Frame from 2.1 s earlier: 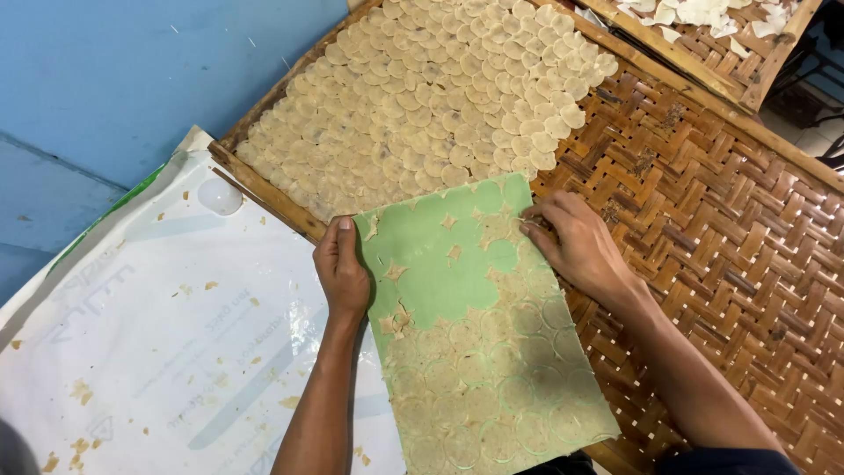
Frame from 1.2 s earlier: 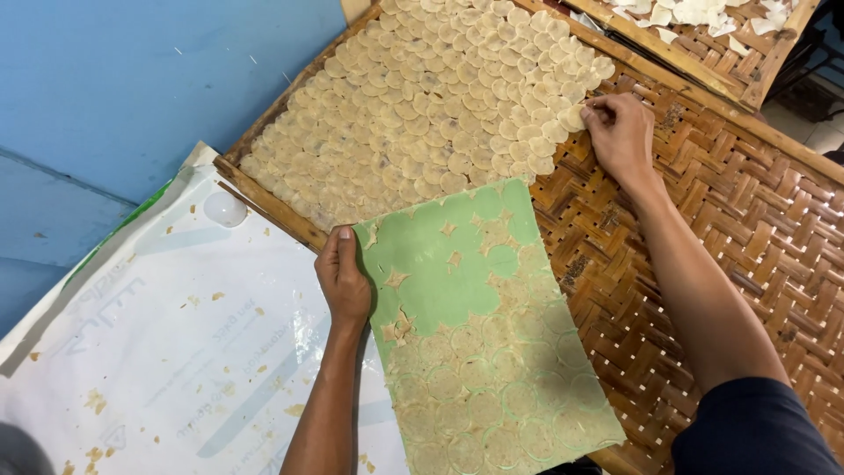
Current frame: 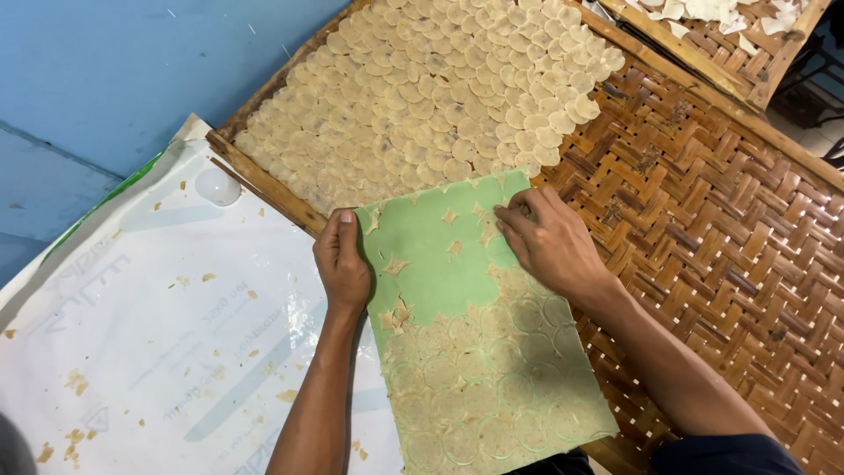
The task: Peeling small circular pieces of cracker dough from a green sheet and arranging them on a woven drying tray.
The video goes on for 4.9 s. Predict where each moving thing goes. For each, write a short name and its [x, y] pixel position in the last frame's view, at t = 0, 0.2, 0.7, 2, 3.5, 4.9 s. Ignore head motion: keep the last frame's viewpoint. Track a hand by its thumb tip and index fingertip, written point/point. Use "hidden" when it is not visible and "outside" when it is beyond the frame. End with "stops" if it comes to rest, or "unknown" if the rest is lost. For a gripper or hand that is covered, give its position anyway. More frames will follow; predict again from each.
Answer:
round dough piece: [498, 220] [499, 222] [498, 230] [524, 206] [509, 219] [508, 221]
right hand: [503, 224]/[500, 214] [502, 222]/[502, 217] [506, 228]/[501, 225] [540, 205]/[531, 195] [547, 216]/[529, 193] [546, 252]/[543, 241]

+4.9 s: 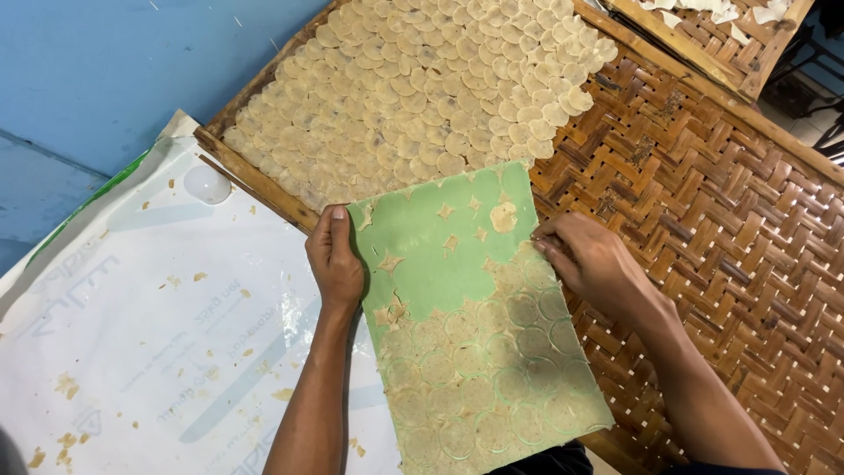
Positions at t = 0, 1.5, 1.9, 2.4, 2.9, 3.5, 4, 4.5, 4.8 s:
green sheet with cut dough: [468, 317] [473, 312] [466, 322] [463, 335] [466, 341] [469, 339] [475, 332] stops
round dough piece: [531, 247] [582, 86] [583, 99] [583, 99] [583, 99] [583, 99] hidden hidden hidden
round dough piece: [510, 278] [515, 274] [513, 282] [508, 297] [508, 294] [542, 245] [590, 101] [596, 84] [597, 85]
right hand: [541, 247]/[539, 237] [592, 92]/[601, 77] [553, 208]/[548, 201] [518, 291]/[513, 278] [519, 289]/[519, 269] [557, 240]/[554, 229] [601, 95]/[602, 92] [608, 73]/[608, 74] [609, 84]/[607, 73]

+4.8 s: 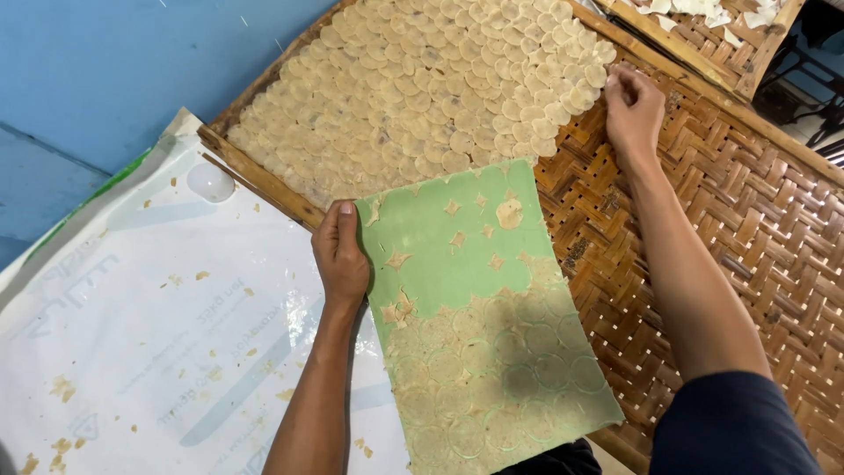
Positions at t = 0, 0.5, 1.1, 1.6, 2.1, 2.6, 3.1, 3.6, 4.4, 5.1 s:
green sheet with cut dough: [477, 318] [462, 320] [461, 323] [460, 321] [459, 321] [463, 319] [461, 321] [452, 280] stops
round dough piece: [509, 214] [503, 213] [495, 213] [494, 211] [494, 211] [495, 209] [494, 211] [465, 173] [450, 171] [450, 171]
round dough piece: [545, 272] [533, 272] [534, 272] [540, 271] [570, 210] [616, 71] stops
round dough piece: hidden hidden hidden hidden hidden hidden [541, 296] [531, 252] [526, 240] [534, 239]
left hand: [347, 209]/[367, 224] [324, 214]/[349, 233] [321, 214]/[346, 233] [322, 213]/[346, 234] [321, 212]/[346, 233] [326, 215]/[349, 225] [324, 216]/[346, 228] [290, 215]/[310, 229] [283, 217]/[307, 230] [281, 215]/[306, 230]
right hand: [607, 81]/[606, 70] [544, 245]/[540, 231] [540, 268]/[540, 251] [542, 273]/[541, 259] [576, 203]/[572, 193] [618, 70]/[619, 69] [623, 66]/[619, 57] [602, 128]/[603, 120] [530, 237]/[530, 225] [535, 234]/[530, 227]

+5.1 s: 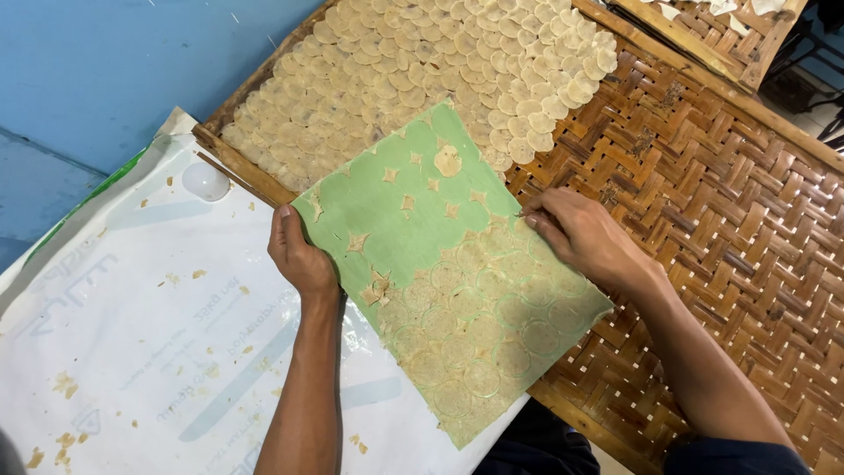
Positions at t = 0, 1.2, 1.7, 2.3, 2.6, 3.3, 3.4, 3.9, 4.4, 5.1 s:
round dough piece: [447, 161] [447, 156] [445, 157] [446, 163] [446, 164] [453, 164] [463, 158] [609, 81] [633, 63] [553, 110]
round dough piece: [525, 219] [615, 40] [605, 56] stops
right hand: [532, 221]/[528, 215] [626, 42]/[624, 43] [640, 47]/[647, 31] [464, 175]/[460, 151] [454, 169]/[458, 156] [459, 164]/[460, 157] [471, 154]/[468, 149] [617, 84]/[617, 77] [644, 56]/[639, 62] [561, 146]/[568, 137]

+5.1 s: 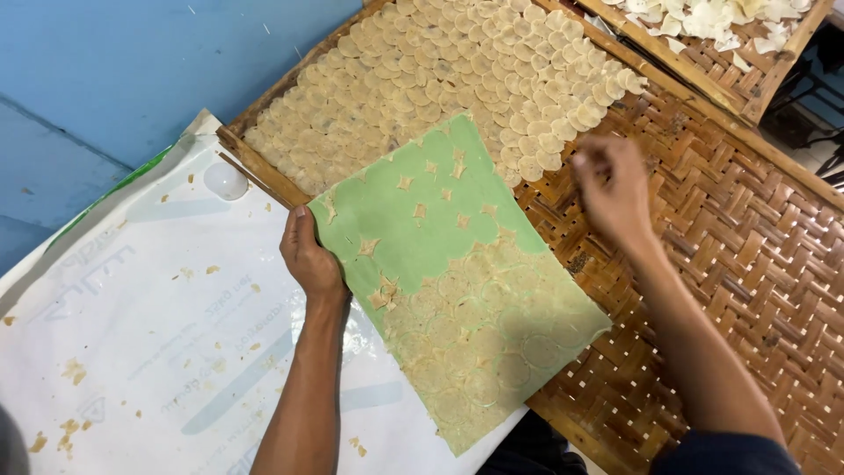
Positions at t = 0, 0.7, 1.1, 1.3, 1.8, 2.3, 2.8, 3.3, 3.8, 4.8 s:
green sheet with cut dough: [456, 277] [315, 343] [316, 380] [309, 381] [297, 396] [319, 374] [351, 381] [362, 392] [356, 391] [357, 385]
round dough piece: hidden hidden hidden hidden [310, 421] [298, 414] [317, 412] [334, 433] [450, 313] [445, 283]
left hand: [302, 209]/[321, 222] [117, 330]/[146, 313] [180, 388]/[197, 370] [211, 426]/[156, 378] [196, 462]/[223, 399] [183, 429]/[225, 379] [222, 412]/[262, 377] [245, 412]/[288, 377] [237, 418]/[276, 382] [236, 420]/[274, 385]
right hand: [577, 157]/[584, 148] [464, 368]/[455, 330] [453, 395]/[448, 360] [448, 398]/[442, 366] [418, 385]/[413, 353] [303, 426]/[281, 411] [310, 424]/[323, 419] [338, 434]/[332, 427] [449, 313]/[450, 310] [446, 280]/[446, 265]

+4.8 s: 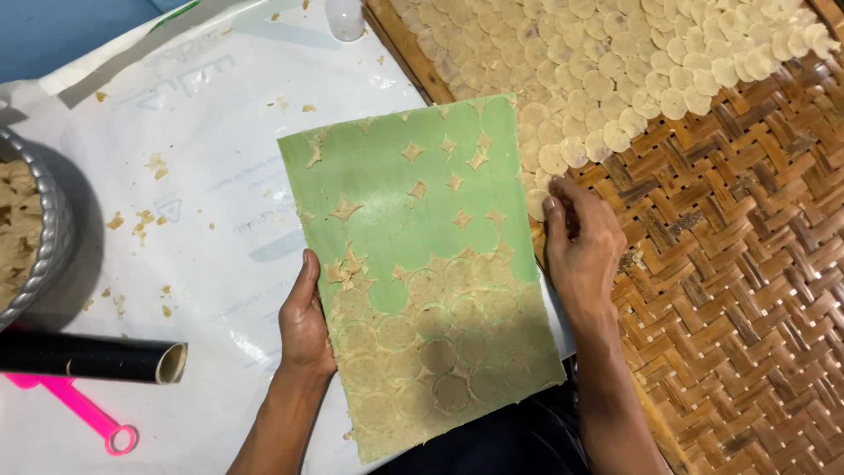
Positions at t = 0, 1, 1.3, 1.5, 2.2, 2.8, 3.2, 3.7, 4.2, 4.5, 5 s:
round dough piece: [427, 286] [425, 291] [425, 286] [426, 302] [552, 205] [577, 176] stops
round dough piece: hidden hidden hidden hidden [469, 276] [470, 279] [465, 271] [465, 273] [467, 274] [463, 280] [568, 213]
left hand: [305, 257]/[343, 240] [310, 259]/[345, 241] [313, 260]/[347, 241] [316, 259]/[358, 241] [321, 254]/[358, 236] [322, 255]/[359, 238] [311, 257]/[345, 237] [314, 259]/[347, 239] [318, 259]/[350, 239] stops
right hand: [552, 200]/[557, 184] [430, 290]/[428, 287] [430, 287]/[429, 285] [434, 300]/[436, 295] [563, 203]/[567, 197] [590, 171]/[600, 168] [525, 216]/[531, 213] [474, 277]/[468, 268] [468, 278]/[472, 265] [470, 280]/[472, 275] [582, 207]/[584, 201]

